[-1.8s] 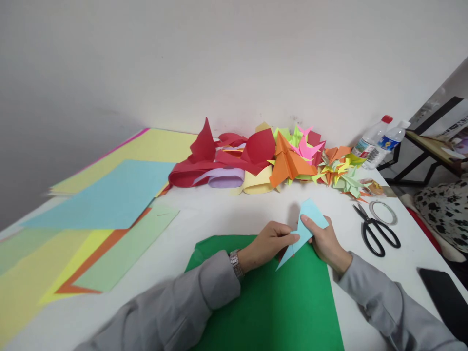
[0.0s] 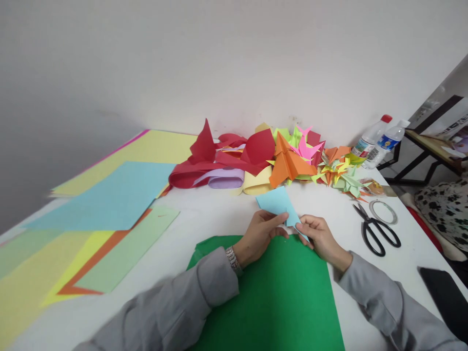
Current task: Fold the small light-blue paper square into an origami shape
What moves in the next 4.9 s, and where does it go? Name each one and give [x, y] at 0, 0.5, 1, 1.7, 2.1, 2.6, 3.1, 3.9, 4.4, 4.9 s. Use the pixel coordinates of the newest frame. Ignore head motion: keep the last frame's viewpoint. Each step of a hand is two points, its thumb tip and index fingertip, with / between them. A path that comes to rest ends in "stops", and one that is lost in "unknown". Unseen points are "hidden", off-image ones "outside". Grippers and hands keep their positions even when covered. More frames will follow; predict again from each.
small light-blue folded paper: [282, 207] [278, 207] [285, 217] [283, 221] [280, 218] [281, 223] [279, 231] [290, 215] stops
left hand: [290, 215]/[291, 222] [289, 215]/[286, 214] [295, 224]/[292, 228] [298, 235]/[292, 224] [294, 224]/[287, 222] [296, 227]/[286, 223] [288, 215]/[281, 213] [291, 218]/[290, 218] [283, 206]/[278, 220] [275, 199]/[278, 212]
right hand: [296, 224]/[298, 235] [300, 218]/[296, 221] [289, 234]/[295, 248] [285, 239]/[304, 252] [283, 240]/[305, 255] [280, 244]/[301, 263] [278, 251]/[301, 261] [289, 232]/[298, 260] [289, 234]/[300, 261] [289, 232]/[304, 253]

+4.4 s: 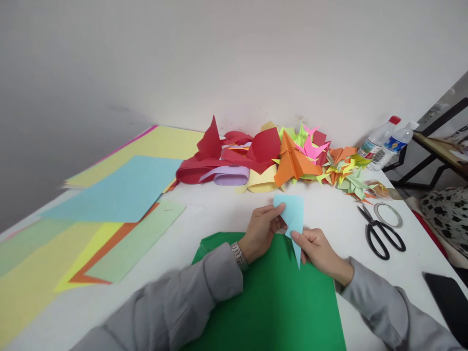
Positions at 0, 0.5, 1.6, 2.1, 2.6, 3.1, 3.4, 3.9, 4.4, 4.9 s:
small light-blue folded paper: [293, 216] [293, 217] [292, 207] [294, 205] [296, 205] [306, 208] [309, 212] [310, 212] [312, 217] [311, 223]
left hand: [288, 205]/[282, 219] [280, 198]/[282, 211] [299, 220]/[299, 221] [300, 224]/[295, 224] [304, 229]/[298, 226] [306, 232]/[302, 228] [309, 238]/[303, 229] [306, 231]/[306, 226] [311, 237]/[301, 243] [309, 236]/[299, 250]
right hand: [293, 233]/[303, 261] [294, 232]/[307, 253] [296, 227]/[299, 242] [301, 224]/[301, 242] [298, 226]/[302, 238] [301, 226]/[303, 240] [296, 234]/[299, 246] [304, 226]/[302, 249] [302, 222]/[309, 248] [310, 217]/[315, 238]

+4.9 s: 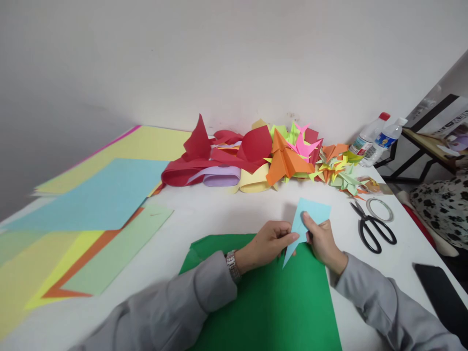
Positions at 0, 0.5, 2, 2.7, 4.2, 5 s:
small light-blue folded paper: [304, 221] [301, 216] [298, 201] [302, 205] [315, 199] [309, 204]
left hand: [301, 235]/[292, 249] [299, 228]/[287, 243] [295, 224]/[294, 217] [300, 230]/[297, 232] [303, 244]/[293, 246] [305, 240]/[300, 250]
right hand: [302, 216]/[308, 236] [321, 202]/[317, 233] [301, 216]/[302, 225] [296, 219]/[296, 227] [307, 207]/[310, 197] [301, 214]/[302, 201]

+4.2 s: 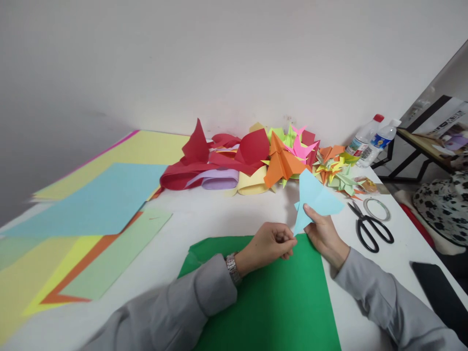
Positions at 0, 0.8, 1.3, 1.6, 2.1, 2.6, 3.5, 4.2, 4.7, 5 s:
small light-blue folded paper: [312, 200] [307, 204] [302, 209] [296, 208] [290, 203] [287, 208] [289, 205] [291, 205] [292, 203] [294, 200]
left hand: [301, 244]/[292, 247] [302, 240]/[299, 250] [301, 238]/[295, 250] [299, 232]/[298, 241] [296, 226]/[296, 235] [295, 226]/[295, 232] [295, 225]/[295, 231] [298, 230]/[293, 240] [299, 234]/[292, 242] [300, 241]/[296, 236]
right hand: [305, 207]/[308, 198] [299, 214]/[299, 202] unknown

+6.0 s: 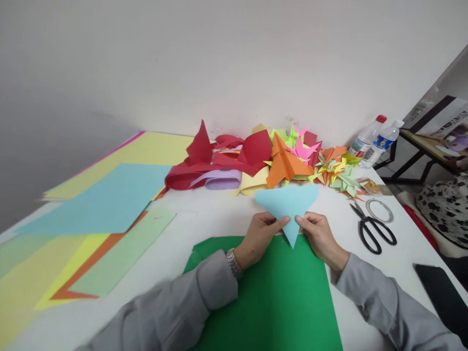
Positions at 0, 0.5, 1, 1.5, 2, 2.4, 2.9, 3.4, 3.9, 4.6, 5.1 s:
small light-blue folded paper: [289, 207] [293, 205] [294, 201] [295, 203] [295, 208] [296, 209] [298, 212] [300, 208] [302, 206] [303, 218] [309, 215]
left hand: [292, 220]/[289, 226] [290, 218]/[288, 225] [287, 216]/[289, 218] [288, 216]/[292, 220] [294, 222]/[291, 227] [296, 223]/[289, 232] [299, 227]/[296, 242] [296, 224]/[292, 233] [292, 219]/[290, 218] [292, 223]/[291, 225] [301, 232]/[298, 239]
right hand: [297, 218]/[302, 231] [303, 211]/[303, 223] [302, 212]/[305, 216] [301, 214]/[306, 217] [298, 219]/[298, 224] [294, 222]/[296, 228] [296, 221]/[301, 232] [298, 217]/[299, 226] [300, 214]/[301, 226] [299, 227]/[302, 205] [296, 224]/[301, 220]

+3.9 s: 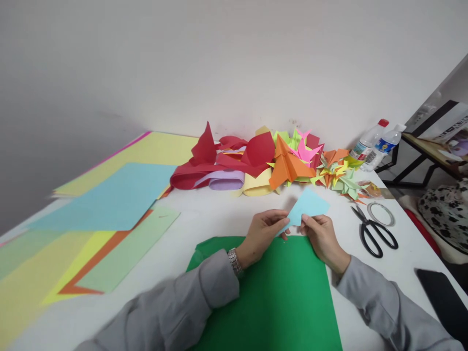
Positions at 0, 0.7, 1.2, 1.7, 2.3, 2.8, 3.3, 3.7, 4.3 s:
small light-blue folded paper: [304, 208] [305, 220] [310, 217] [309, 216] [295, 230] [293, 232] stops
left hand: [294, 220]/[292, 219] [294, 225]/[293, 226] [303, 233]/[300, 240] [296, 226]/[294, 234] [293, 235]/[291, 232] [288, 235]/[285, 231] [287, 234]/[286, 234] [284, 231]/[282, 237] [284, 230]/[281, 237]
right hand: [302, 216]/[302, 228] [301, 228]/[304, 206] [298, 226]/[303, 222] [307, 214]/[310, 216] [297, 230]/[297, 226] [297, 233]/[295, 229] [294, 234]/[294, 231] [293, 230]/[293, 232] [294, 229]/[293, 233]

